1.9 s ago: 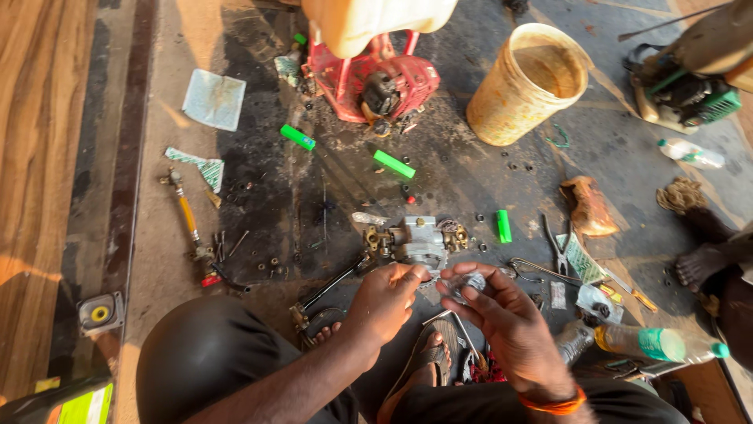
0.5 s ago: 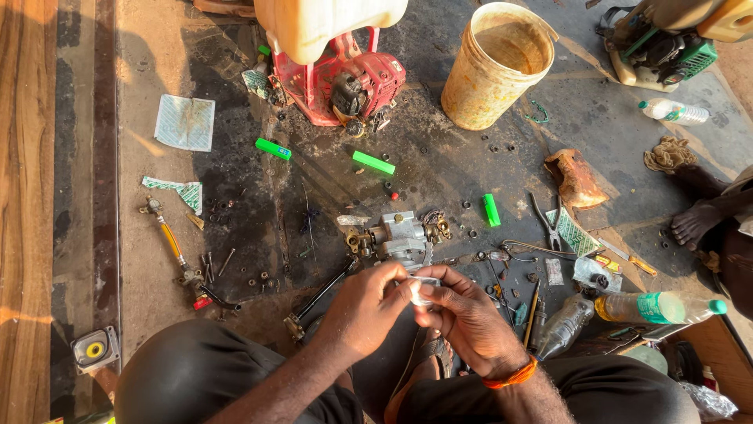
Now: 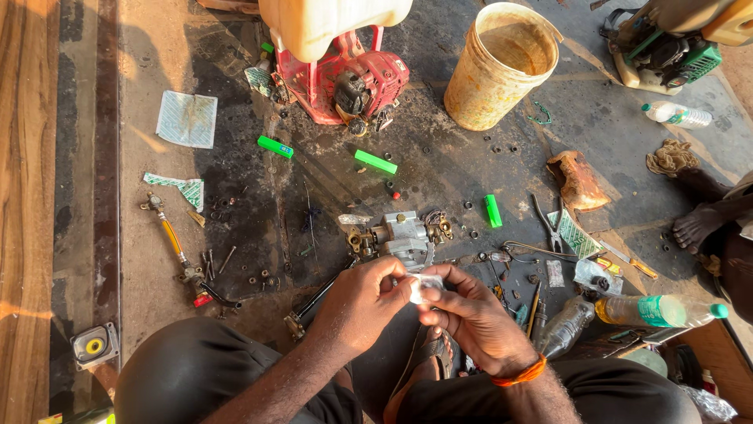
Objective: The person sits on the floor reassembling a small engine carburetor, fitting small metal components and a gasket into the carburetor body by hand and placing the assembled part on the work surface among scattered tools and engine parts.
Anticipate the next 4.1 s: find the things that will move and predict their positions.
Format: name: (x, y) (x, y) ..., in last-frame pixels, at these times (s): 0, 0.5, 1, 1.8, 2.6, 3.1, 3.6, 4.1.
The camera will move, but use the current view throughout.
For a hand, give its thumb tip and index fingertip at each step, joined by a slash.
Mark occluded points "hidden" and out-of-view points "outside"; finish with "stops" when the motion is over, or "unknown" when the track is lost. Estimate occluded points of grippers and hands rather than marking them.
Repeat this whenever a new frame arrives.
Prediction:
small clear plastic parts packet: (425, 287) (422, 281) (418, 275) (521, 254) stops
left hand: (410, 284)/(400, 288) (405, 278)/(392, 282) (400, 272)/(389, 274) (351, 218)/(353, 222) (352, 220)/(375, 233) (350, 226)/(408, 256) (362, 226)/(427, 260) (344, 226)/(424, 258)
right hand: (439, 286)/(427, 278) (457, 265)/(427, 271) (453, 267)/(431, 273) (345, 331)/(348, 324) (423, 395)/(439, 371) (430, 301)/(422, 276) (395, 307)/(396, 280) (384, 311)/(383, 287)

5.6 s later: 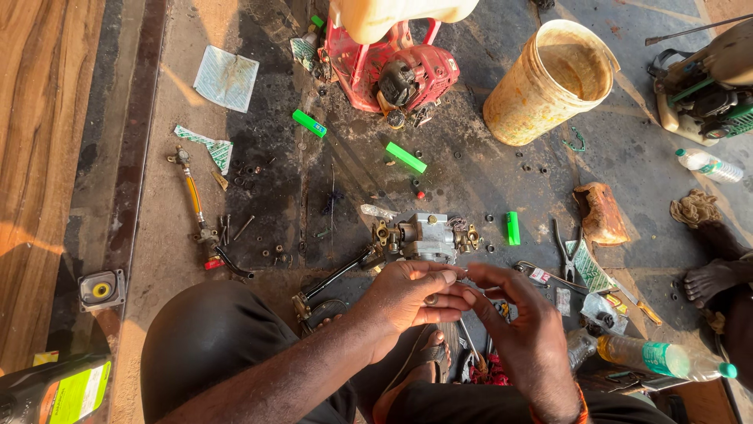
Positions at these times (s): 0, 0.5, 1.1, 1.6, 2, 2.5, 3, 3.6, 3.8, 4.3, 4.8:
small thin ring gasket: (456, 277) (458, 281) (458, 283) (456, 277) (449, 273) (441, 278) (448, 290) (458, 291) (442, 278) (440, 281) (433, 286)
left hand: (448, 273)/(464, 280) (447, 272)/(461, 280) (449, 279)/(461, 284) (443, 275)/(459, 283) (440, 271)/(453, 278) (435, 275)/(446, 276) (438, 288)/(445, 282) (447, 287)/(458, 292) (435, 274)/(450, 282) (434, 278)/(446, 288) (429, 285)/(445, 296)
right hand: (468, 296)/(475, 267) (472, 302)/(474, 277) (466, 302)/(474, 278) (426, 319)/(429, 296) (439, 312)/(443, 290) (461, 307)/(456, 290) (464, 300)/(457, 287) (467, 297)/(464, 289) (452, 314)/(454, 293) (438, 319)/(434, 299) (448, 311)/(443, 286)

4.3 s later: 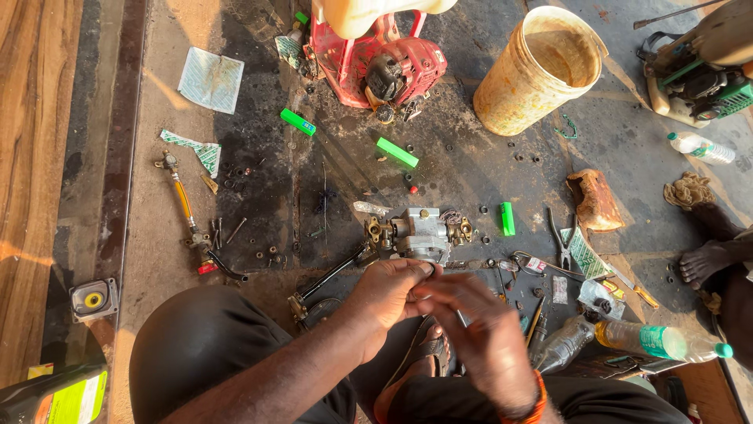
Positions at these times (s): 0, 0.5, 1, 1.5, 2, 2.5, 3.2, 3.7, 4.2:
small thin ring gasket: (432, 270) (424, 274) (418, 270) (446, 268) (435, 263) (446, 279) hidden hidden hidden
left hand: (425, 266)/(438, 276) (421, 274)/(437, 284) (414, 269)/(425, 281) (434, 264)/(447, 276) (426, 260)/(437, 271) (435, 276)/(445, 285) (415, 242)/(414, 240) (421, 238)/(418, 240) (413, 243)/(426, 257)
right hand: (429, 307)/(424, 286) (439, 298)/(433, 273) (425, 296)/(424, 277) (441, 296)/(449, 275) (436, 300)/(436, 277) (453, 289)/(450, 271) (367, 317)/(368, 305) (348, 316)/(346, 308) (457, 290)/(441, 277)

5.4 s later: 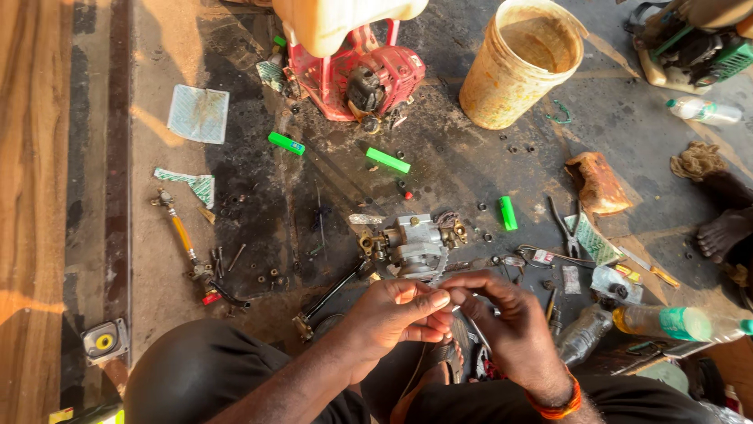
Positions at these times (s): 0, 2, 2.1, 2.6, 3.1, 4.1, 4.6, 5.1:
small black round seal: (451, 297) hidden hidden (487, 322) (488, 309) (465, 311) (467, 320) (456, 318)
left hand: (438, 289)/(446, 303) (259, 179)/(265, 180) (298, 188)/(310, 184) (467, 319)/(483, 317) (468, 313)/(477, 316) (457, 310)/(466, 316) (474, 343)/(462, 318) (464, 332)/(449, 320)
right hand: (459, 300)/(449, 285) (480, 274)/(489, 248) (477, 272)/(488, 241) (484, 348)/(483, 302) (493, 333)/(488, 296) (467, 337)/(470, 297) (477, 341)/(475, 321) (470, 335)/(475, 316)

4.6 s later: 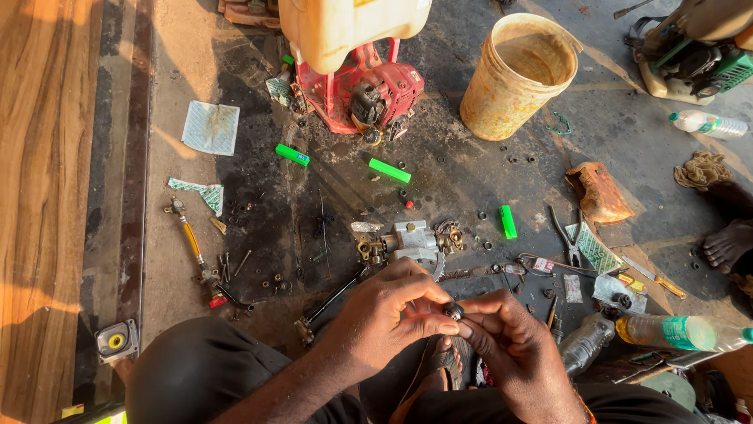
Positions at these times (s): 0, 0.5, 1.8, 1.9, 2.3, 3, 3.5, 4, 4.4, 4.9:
left hand: (455, 328)/(445, 305) (446, 319)/(435, 309) (435, 301)/(456, 320) (433, 302)/(451, 317) (436, 307)/(433, 304) (382, 235)/(337, 231) (386, 245)/(338, 233) (389, 243)/(341, 231) (413, 256)/(344, 230) (405, 255)/(342, 231)
right hand: (465, 333)/(463, 314) (458, 327)/(462, 309) (449, 329)/(446, 294) (447, 329)/(449, 293) (440, 330)/(447, 292) (467, 232)/(461, 226) (466, 249)/(463, 232) (464, 252)/(462, 236) (463, 254)/(463, 235) (473, 245)/(458, 239)

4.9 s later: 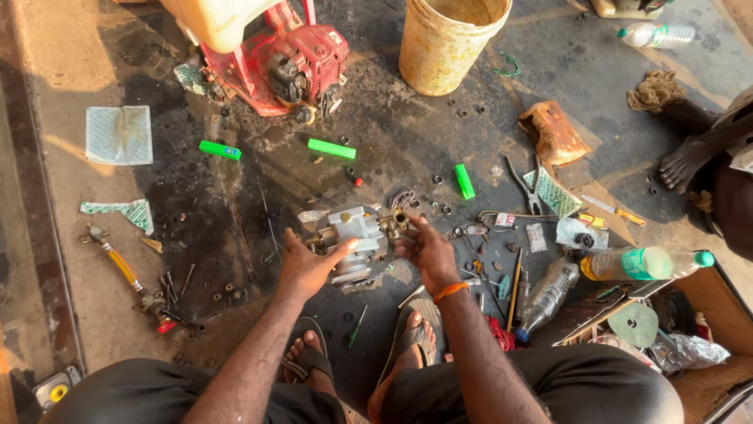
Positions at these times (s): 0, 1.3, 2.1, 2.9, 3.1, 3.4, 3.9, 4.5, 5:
left hand: (350, 246)/(283, 230) (339, 248)/(286, 232) (341, 245)/(288, 228) (347, 245)/(301, 223) (345, 245)/(295, 227) (365, 241)/(298, 232) (353, 248)/(300, 272) (101, 263)/(104, 257) (220, 283)/(220, 281)
right hand: (422, 220)/(407, 216) (412, 216)/(396, 217) (414, 217)/(397, 218) (418, 218)/(399, 214) (418, 217)/(400, 214) (427, 208)/(406, 221) (423, 227)/(406, 232) (502, 228)/(487, 215) unknown

